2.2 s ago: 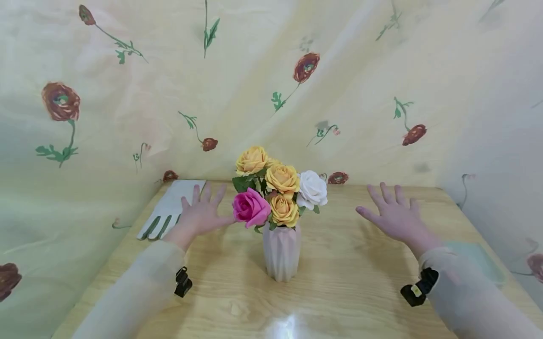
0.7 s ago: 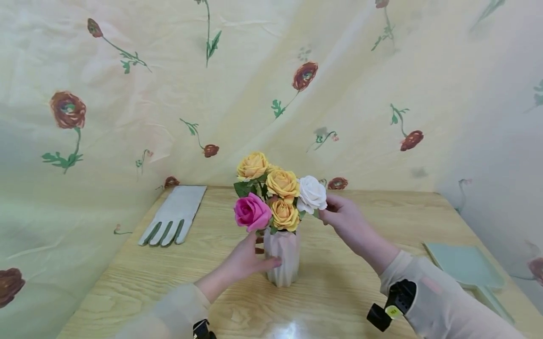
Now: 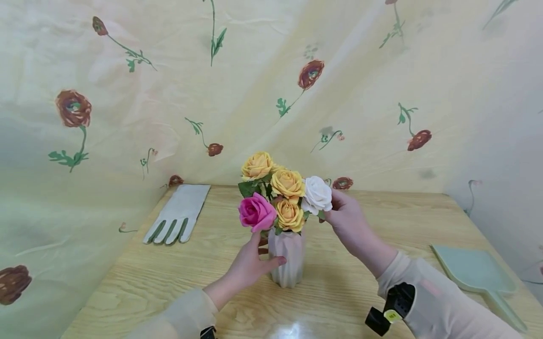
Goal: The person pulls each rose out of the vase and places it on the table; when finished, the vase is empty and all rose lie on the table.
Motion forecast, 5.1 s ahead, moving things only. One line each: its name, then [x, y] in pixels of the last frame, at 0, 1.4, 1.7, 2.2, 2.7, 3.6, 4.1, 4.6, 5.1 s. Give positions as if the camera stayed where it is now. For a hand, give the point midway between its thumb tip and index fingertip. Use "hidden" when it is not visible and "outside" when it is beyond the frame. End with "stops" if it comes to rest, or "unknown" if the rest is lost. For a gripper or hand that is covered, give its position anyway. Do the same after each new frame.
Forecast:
white rose: [316, 195] [323, 180] [326, 174] [335, 165] [350, 151] [401, 144] [447, 146] [454, 157] [422, 168]
right hand: [326, 207] [324, 187] [327, 183] [336, 169] [345, 157] [389, 156] [434, 156] [442, 168] [416, 180]

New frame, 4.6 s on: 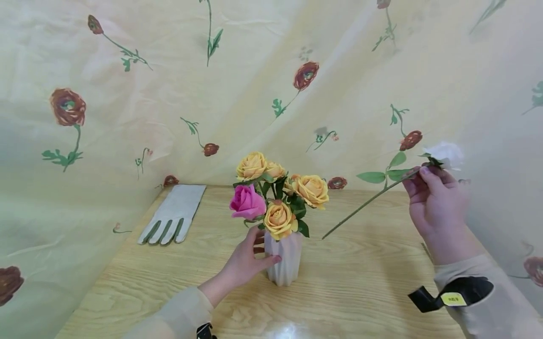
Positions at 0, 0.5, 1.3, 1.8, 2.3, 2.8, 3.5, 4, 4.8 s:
white rose: [443, 156] [413, 167] [365, 189] [335, 204] [328, 211] [320, 218] [319, 220] stops
right hand: [433, 167] [407, 178] [363, 201] [339, 219] [332, 223] [327, 231] [329, 230] [332, 231] [330, 215]

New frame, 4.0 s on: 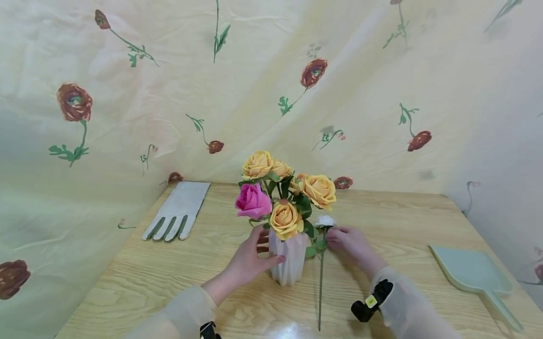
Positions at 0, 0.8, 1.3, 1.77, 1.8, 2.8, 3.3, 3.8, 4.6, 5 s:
yellow rose: [319, 191] [319, 191] [319, 191] [319, 191] [319, 191] [318, 194] [330, 178] [342, 160] [363, 136] [388, 134]
right hand: [337, 232] [335, 216] [328, 216] [323, 217] [323, 217] [315, 209] [327, 192] [336, 174] [355, 149] [376, 148]

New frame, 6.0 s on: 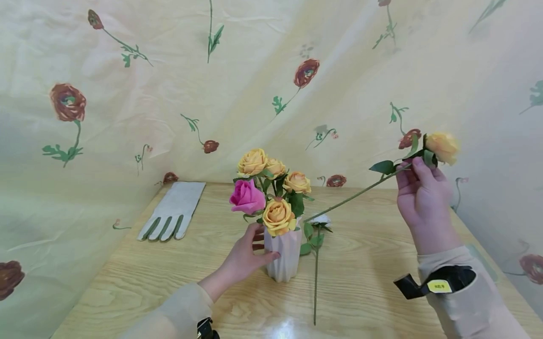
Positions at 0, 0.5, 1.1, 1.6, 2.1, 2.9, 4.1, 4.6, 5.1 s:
yellow rose: [441, 148] [410, 167] [362, 195] [345, 207] [338, 213] [332, 217] [329, 222] [329, 222] hidden
right hand: [425, 157] [401, 179] [361, 208] [349, 221] [345, 227] [342, 230] [336, 216] [330, 209] [317, 215]

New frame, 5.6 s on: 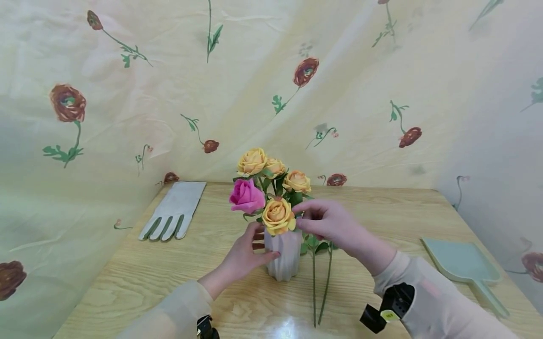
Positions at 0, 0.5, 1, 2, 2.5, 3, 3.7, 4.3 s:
yellow rose: [278, 216] [274, 215] [274, 215] [282, 201] [292, 188] [304, 176] [349, 151] [401, 137]
right hand: [302, 219] [294, 223] [293, 224] [293, 215] [300, 203] [307, 191] [340, 164] [385, 156]

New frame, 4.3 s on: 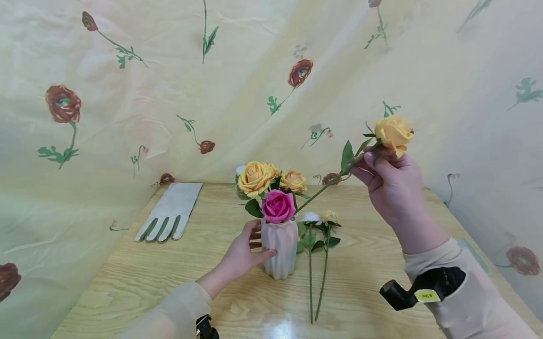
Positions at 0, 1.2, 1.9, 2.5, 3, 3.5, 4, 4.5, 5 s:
yellow rose: [393, 136] [396, 167] [358, 197] [351, 211] [347, 215] [340, 215] [337, 227] stops
right hand: [378, 154] [393, 179] [364, 211] [358, 223] [354, 228] [349, 227] [351, 226] [342, 209] [320, 202]

